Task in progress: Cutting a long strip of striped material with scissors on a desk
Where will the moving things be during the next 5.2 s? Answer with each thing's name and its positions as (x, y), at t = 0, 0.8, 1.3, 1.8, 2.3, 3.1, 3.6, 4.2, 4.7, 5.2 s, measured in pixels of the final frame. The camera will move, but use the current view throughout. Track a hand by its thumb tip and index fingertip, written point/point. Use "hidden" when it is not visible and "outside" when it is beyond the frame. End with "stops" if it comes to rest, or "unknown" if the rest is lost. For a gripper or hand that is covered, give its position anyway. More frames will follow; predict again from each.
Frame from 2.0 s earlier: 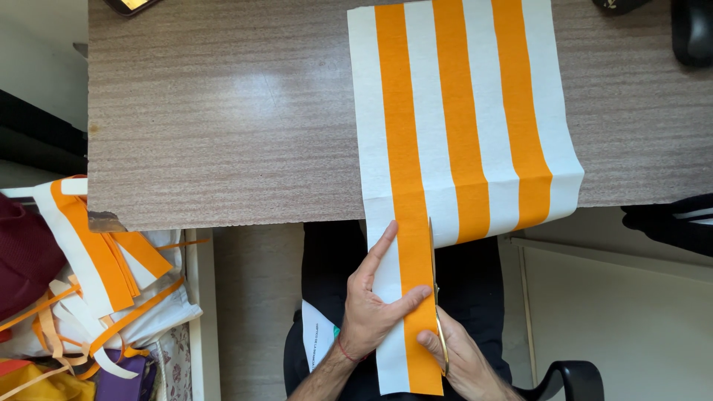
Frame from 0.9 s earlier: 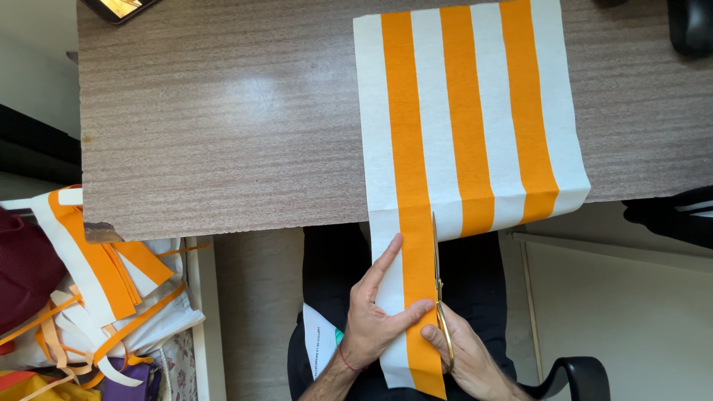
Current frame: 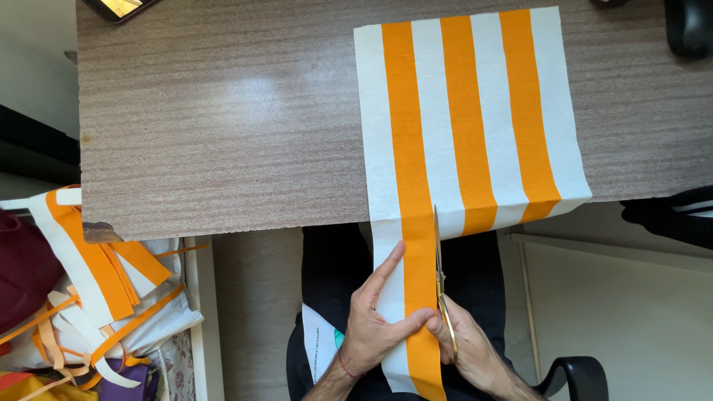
gold-handled scissors: (441, 283) (444, 279) (439, 274) (437, 274) (425, 281) (424, 282) (425, 285) (427, 279) (425, 277) (429, 270)
orange and white striped fabric sheet: (495, 192) (496, 195) (490, 192) (480, 184) (465, 190) (465, 193) (470, 199) (475, 203) (475, 200) (482, 201)
narrow orange and white fabric strip: (402, 227) (406, 236) (399, 234) (396, 237) (384, 248) (384, 252) (386, 260) (389, 266) (389, 266) (393, 280)
left hand: (431, 310)/(400, 244) (434, 319)/(403, 251) (423, 307)/(388, 236) (397, 219)/(383, 169) (393, 249)/(371, 191) (393, 251)/(372, 193) (396, 258)/(375, 200) (399, 267)/(380, 207) (399, 267)/(380, 208) (404, 280)/(388, 219)
right hand: (429, 318)/(408, 304) (434, 315)/(406, 296) (432, 310)/(408, 299) (429, 306)/(406, 303) (418, 317)/(389, 291) (413, 324)/(393, 311) (419, 324)/(390, 294) (420, 318)/(394, 289) (413, 317)/(394, 301) (423, 307)/(392, 277)

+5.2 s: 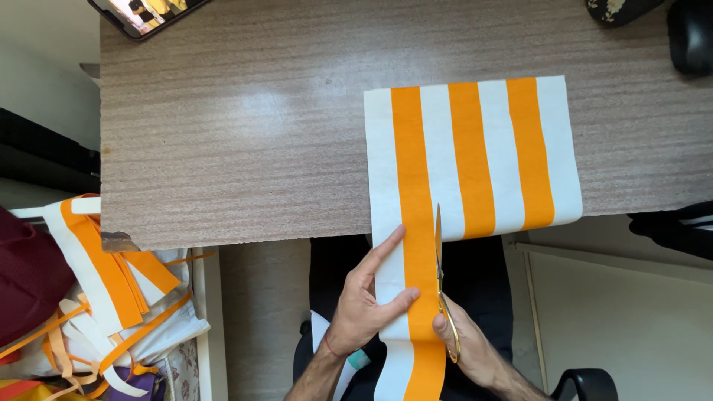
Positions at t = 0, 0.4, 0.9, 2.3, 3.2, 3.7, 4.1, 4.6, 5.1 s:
gold-handled scissors: (441, 280) (440, 280) (439, 278) (442, 272) (446, 262) (444, 260) (442, 258) (442, 252) (437, 238)
left hand: (417, 289)/(401, 229) (417, 291)/(401, 231) (417, 291)/(400, 232) (421, 304)/(406, 244) (425, 314)/(410, 254) (425, 314)/(408, 255) (423, 315)/(407, 257) (422, 323)/(405, 263) (419, 313)/(400, 251)
right hand: (437, 316)/(403, 286) (434, 317)/(405, 288) (426, 317)/(404, 292) (426, 307)/(406, 288) (438, 298)/(410, 271) (433, 296)/(407, 270) (426, 296)/(407, 276) (435, 292)/(409, 275) (422, 278)/(401, 254)

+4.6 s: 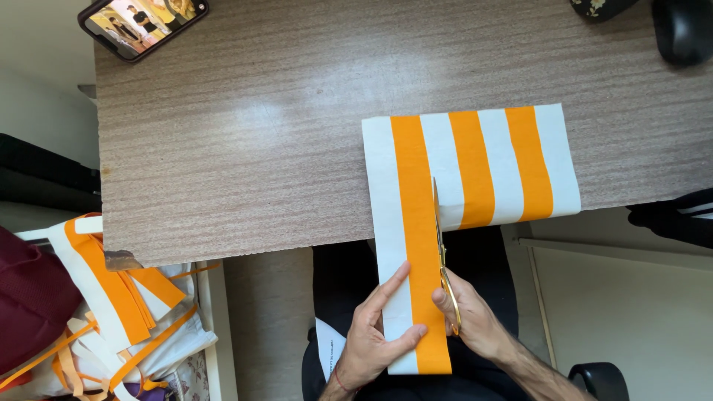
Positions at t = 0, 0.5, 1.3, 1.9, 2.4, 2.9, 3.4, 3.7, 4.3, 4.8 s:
gold-handled scissors: (442, 254) (436, 240) (385, 99) (387, 115) (387, 109) (384, 106) (389, 94) (386, 92) (391, 84) (391, 88)
orange and white striped fabric sheet: (497, 208) (489, 203) (448, 133) (445, 108) (445, 104) (445, 104) (442, 104) (439, 103) (436, 109) (436, 110)
narrow orange and white fabric strip: (411, 303) (406, 292) (362, 173) (350, 127) (346, 120) (346, 120) (347, 117) (346, 117) (352, 119) (353, 119)
left hand: (425, 327)/(406, 268) (421, 317)/(400, 256) (326, 36)/(310, 12) (351, 37)/outside (349, 36)/outside (350, 38)/outside (355, 43)/outside (355, 45)/outside (363, 55)/outside (363, 54)/outside
right hand: (437, 295)/(411, 278) (422, 282)/(401, 258) (390, 104)/(392, 154) (382, 140)/(374, 164) (380, 142)/(364, 158) (371, 143)/(355, 147) (378, 132)/(355, 129) (374, 129)/(353, 125) (378, 125)/(355, 118) (372, 129)/(362, 130)

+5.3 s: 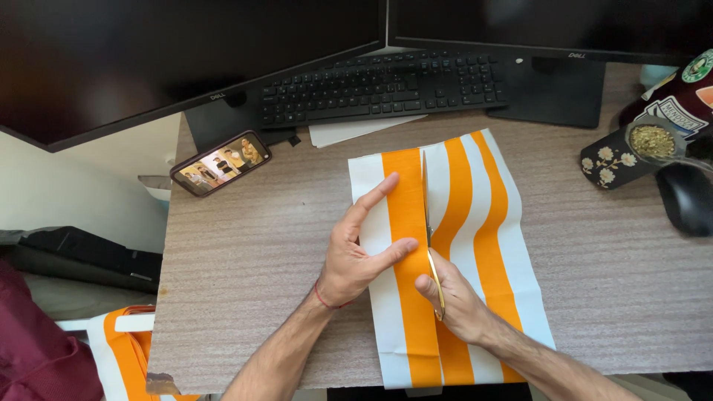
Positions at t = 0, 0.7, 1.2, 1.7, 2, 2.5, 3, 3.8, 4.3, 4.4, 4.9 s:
gold-handled scissors: (429, 232) (434, 224) (432, 222) (434, 218) (434, 210) (440, 197) (435, 205) (443, 209) (448, 216) (465, 230) (587, 366)
narrow orange and white fabric strip: (399, 292) (402, 293) (401, 294) (402, 297) (395, 302) outside outside (130, 390) (130, 374) (126, 385) (126, 385)
left hand: (412, 240)/(392, 179) (417, 248)/(399, 186) (416, 246)/(399, 185) (421, 250)/(403, 181) (404, 255)/(384, 189) outside (44, 347)/(34, 297) (118, 331)/(122, 313) (104, 341)/(103, 301) (81, 353)/(71, 313) (302, 391)/(305, 362)
right hand: (420, 278)/(394, 253) (421, 272)/(415, 270) (416, 267)/(400, 247) (415, 253)/(415, 265) (419, 242)/(420, 254) (422, 232)/(435, 238) (421, 235)/(431, 243) (430, 241)/(441, 247) (439, 256)/(440, 260) (472, 288)/(446, 271) outside/(546, 374)

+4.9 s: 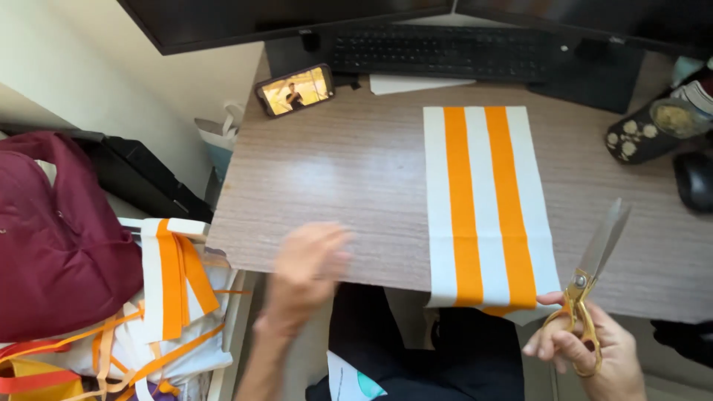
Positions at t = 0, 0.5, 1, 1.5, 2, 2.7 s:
gold-handled scissors: (579, 285) (514, 346) (485, 400) outside outside outside
orange and white striped fabric sheet: (488, 212) (487, 214) (487, 222) (472, 217) (483, 237) (484, 249)
left hand: (340, 258)/(347, 237) (467, 258)/(474, 216) (388, 318)/(396, 323) (438, 331)/(445, 309) (462, 360)/(458, 375) (471, 382)/outside
right hand: (554, 331)/(542, 296) (512, 399)/(488, 358) outside outside outside outside

